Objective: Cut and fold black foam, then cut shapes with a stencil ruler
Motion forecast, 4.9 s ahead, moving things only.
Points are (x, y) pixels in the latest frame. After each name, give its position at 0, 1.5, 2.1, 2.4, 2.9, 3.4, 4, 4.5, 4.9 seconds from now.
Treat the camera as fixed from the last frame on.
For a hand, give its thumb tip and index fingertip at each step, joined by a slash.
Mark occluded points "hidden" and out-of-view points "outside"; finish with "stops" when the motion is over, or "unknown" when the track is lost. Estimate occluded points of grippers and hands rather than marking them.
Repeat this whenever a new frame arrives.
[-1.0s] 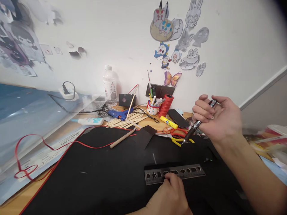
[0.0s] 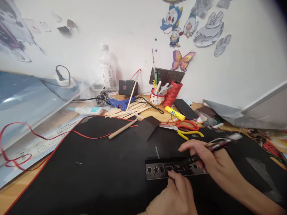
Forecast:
black patterned pen: (207, 149) (206, 159) (218, 172) (208, 189) (192, 188) (191, 184) (191, 180) (191, 180) (230, 174)
metal stencil ruler: (178, 169) (181, 171) (180, 172) (180, 172) (181, 178) (181, 177) (181, 173) stops
left hand: (196, 194)/(182, 176) (149, 176)/(153, 166) (148, 177)/(152, 167) (147, 178)/(151, 168) (146, 185)/(150, 175) (145, 185)/(149, 175) (147, 179)/(149, 171) (149, 180)/(151, 171) (150, 181)/(152, 170)
right hand: (190, 144)/(180, 152) (180, 159)/(180, 163) (182, 157)/(177, 156) (187, 169)/(180, 158) (191, 177)/(179, 167) (192, 176)/(179, 165) (192, 173)/(179, 162) (192, 172)/(179, 161) (206, 163)/(203, 164)

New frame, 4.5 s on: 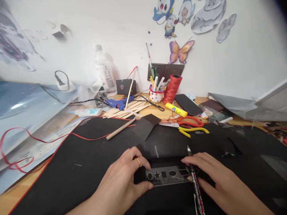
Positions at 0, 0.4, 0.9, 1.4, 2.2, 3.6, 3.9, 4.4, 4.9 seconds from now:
black patterned pen: (195, 182) (239, 176) (234, 168) (213, 170) (208, 175) (207, 180) (204, 174) (202, 170) (202, 172)
metal stencil ruler: (183, 174) (183, 174) (184, 176) (171, 177) (162, 178) stops
left hand: (147, 181)/(150, 172) (148, 182)/(150, 171) (149, 184)/(152, 173) (152, 181)/(152, 171) (152, 183)/(157, 174) stops
right hand: (196, 172)/(181, 161) (209, 164)/(207, 164) (183, 146)/(185, 162) (166, 164)/(176, 170) (163, 166)/(172, 173) (167, 170)/(175, 176) stops

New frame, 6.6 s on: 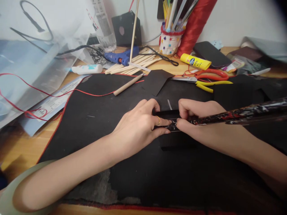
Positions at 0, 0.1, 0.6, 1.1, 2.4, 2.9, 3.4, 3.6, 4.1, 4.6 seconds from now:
black patterned pen: (224, 116) (224, 116) (229, 111) (228, 110) (229, 111) (231, 108) (229, 107) (230, 106) (230, 111) (231, 138)
metal stencil ruler: (175, 127) (175, 127) (175, 126) (175, 127) (175, 126) (176, 127) (175, 127) (176, 127) (176, 127) (191, 119)
left hand: (167, 130)/(173, 124) (167, 130)/(173, 124) (167, 130)/(172, 124) (167, 130)/(172, 124) (167, 130)/(170, 121) (166, 130)/(170, 122) (166, 130)/(171, 122) (166, 129)/(170, 122) (166, 129)/(170, 122) (164, 126)/(165, 116)
right hand: (181, 120)/(188, 121) (180, 119)/(188, 121) (182, 119)/(191, 121) (179, 119)/(190, 120) (177, 117)/(187, 119) (180, 118)/(189, 120) (180, 118)/(189, 119) (181, 118)/(189, 119) (184, 119)/(192, 120) (183, 123)/(179, 111)

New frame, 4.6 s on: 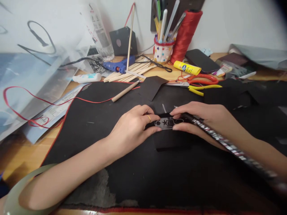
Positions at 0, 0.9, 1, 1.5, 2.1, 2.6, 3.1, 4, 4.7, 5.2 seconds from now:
black patterned pen: (217, 138) (214, 138) (216, 138) (219, 133) (209, 159) (208, 154) (199, 150) (195, 153) (203, 151) (221, 148)
metal stencil ruler: (183, 121) (201, 108) (204, 108) (205, 103) (204, 127) (204, 129) (203, 131) (194, 134) (187, 134) (184, 135)
left hand: (159, 129)/(160, 119) (163, 133)/(158, 118) (163, 134)/(158, 117) (161, 133)/(159, 118) (161, 135)/(158, 120) (162, 146)/(162, 128) (163, 144)/(163, 128) (160, 143)/(161, 133) (157, 143)/(158, 133) (153, 142)/(156, 133)
right hand: (176, 126)/(172, 115) (196, 109)/(188, 107) (195, 109)/(189, 107) (202, 108)/(194, 105) (194, 137)/(186, 137) (191, 138)/(184, 132) (182, 139)/(180, 128) (180, 140)/(177, 130) (187, 137)/(182, 127) (193, 132)/(189, 121)

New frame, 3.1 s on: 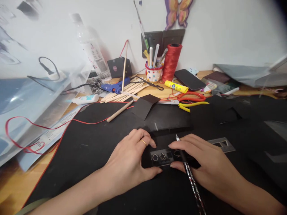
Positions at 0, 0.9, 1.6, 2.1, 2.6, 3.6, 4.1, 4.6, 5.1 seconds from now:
black patterned pen: (189, 173) (186, 177) (193, 175) (209, 173) (238, 148) (208, 151) (197, 156) (199, 157) (198, 152)
metal stencil ruler: (192, 152) (184, 156) (177, 156) (174, 157) (176, 157) (167, 161) (157, 163) stops
left hand: (156, 166)/(154, 149) (152, 166)/(153, 155) (149, 166)/(149, 155) (145, 165)/(148, 156) (146, 165)/(147, 155) (147, 167)/(146, 158) (149, 167)/(148, 155) stops
right hand: (174, 160)/(171, 149) (172, 161)/(167, 151) (179, 158)/(173, 148) (182, 154)/(178, 143) (195, 133)/(189, 134) (161, 147)/(172, 153) (156, 150)/(167, 157) stops

